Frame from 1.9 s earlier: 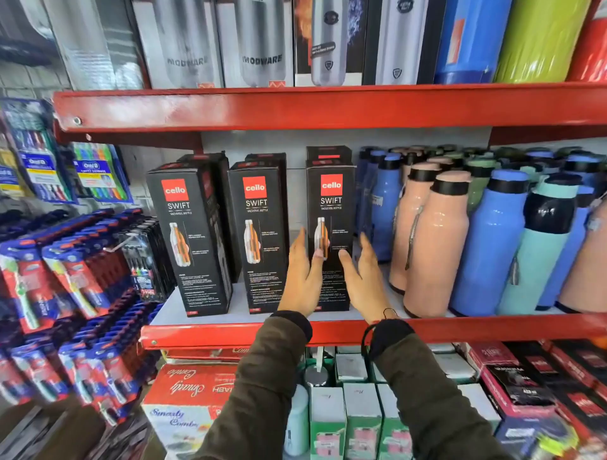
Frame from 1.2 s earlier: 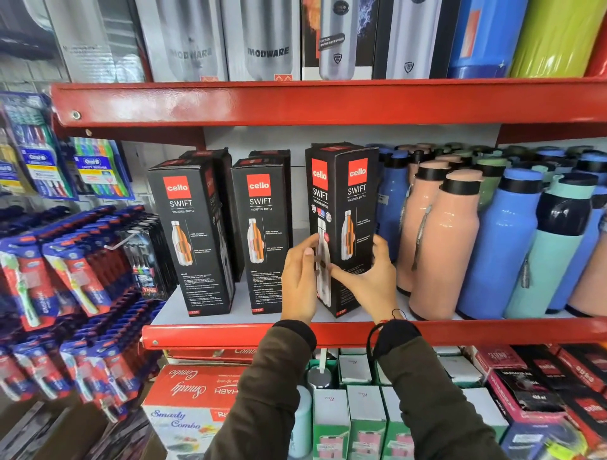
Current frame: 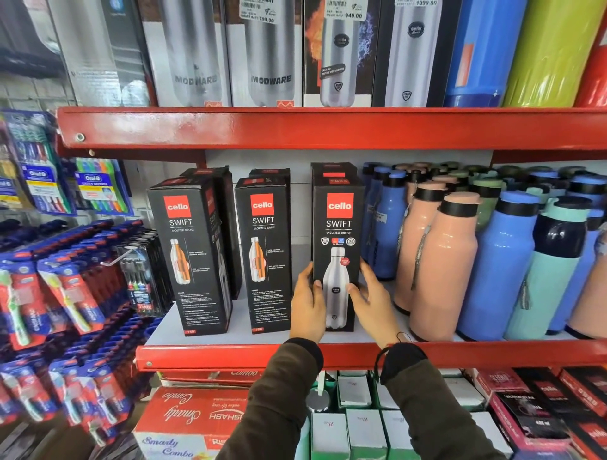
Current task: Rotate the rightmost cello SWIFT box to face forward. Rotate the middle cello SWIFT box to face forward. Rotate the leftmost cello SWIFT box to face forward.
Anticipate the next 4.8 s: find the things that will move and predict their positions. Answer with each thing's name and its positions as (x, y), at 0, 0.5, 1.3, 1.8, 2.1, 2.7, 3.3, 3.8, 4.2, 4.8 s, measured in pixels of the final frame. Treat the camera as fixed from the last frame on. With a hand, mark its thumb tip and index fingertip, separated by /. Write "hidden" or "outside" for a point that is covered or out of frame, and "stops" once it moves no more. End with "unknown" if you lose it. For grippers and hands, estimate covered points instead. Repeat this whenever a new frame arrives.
left hand: (316, 282)/(314, 263) (312, 287)/(310, 268) (244, 277)/(242, 262) (233, 280)/(249, 265) (238, 276)/(240, 259) (240, 284)/(243, 267) (245, 285)/(245, 267) (196, 283)/(197, 260) (164, 283)/(163, 262) (138, 278)/(163, 266)
right hand: (349, 287)/(355, 255) (351, 289)/(361, 263) (277, 286)/(289, 267) (253, 289)/(292, 261) (260, 293)/(296, 260) (283, 291)/(288, 260) (285, 289)/(293, 274) (241, 282)/(246, 273) (210, 291)/(222, 272) (153, 297)/(196, 270)

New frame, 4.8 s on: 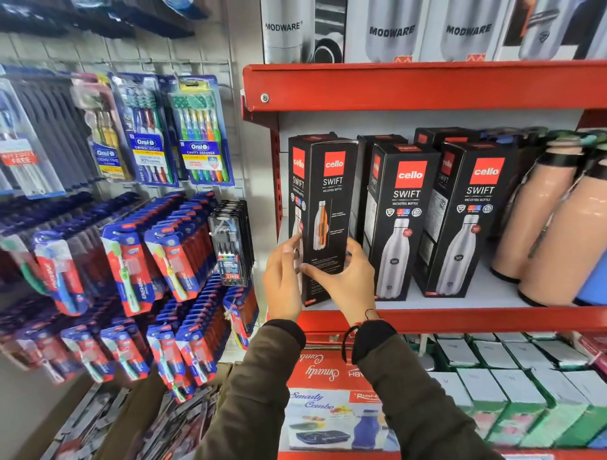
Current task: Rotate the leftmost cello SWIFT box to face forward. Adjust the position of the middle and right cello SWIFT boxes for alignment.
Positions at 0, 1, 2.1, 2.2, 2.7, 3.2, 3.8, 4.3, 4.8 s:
left hand: (286, 247)/(300, 235) (295, 252)/(296, 240) (303, 263)/(302, 255) (302, 263)/(302, 255) (300, 273)/(297, 261) (380, 261)/(372, 235) (372, 259)/(366, 247) (377, 269)/(371, 256) (390, 284)/(381, 261)
right hand: (303, 265)/(331, 239) (332, 260)/(336, 227) (343, 260)/(346, 235) (343, 260)/(347, 237) (359, 265)/(358, 249) (414, 259)/(421, 241) (414, 262)/(409, 251) (421, 273)/(417, 262) (465, 269)/(462, 256)

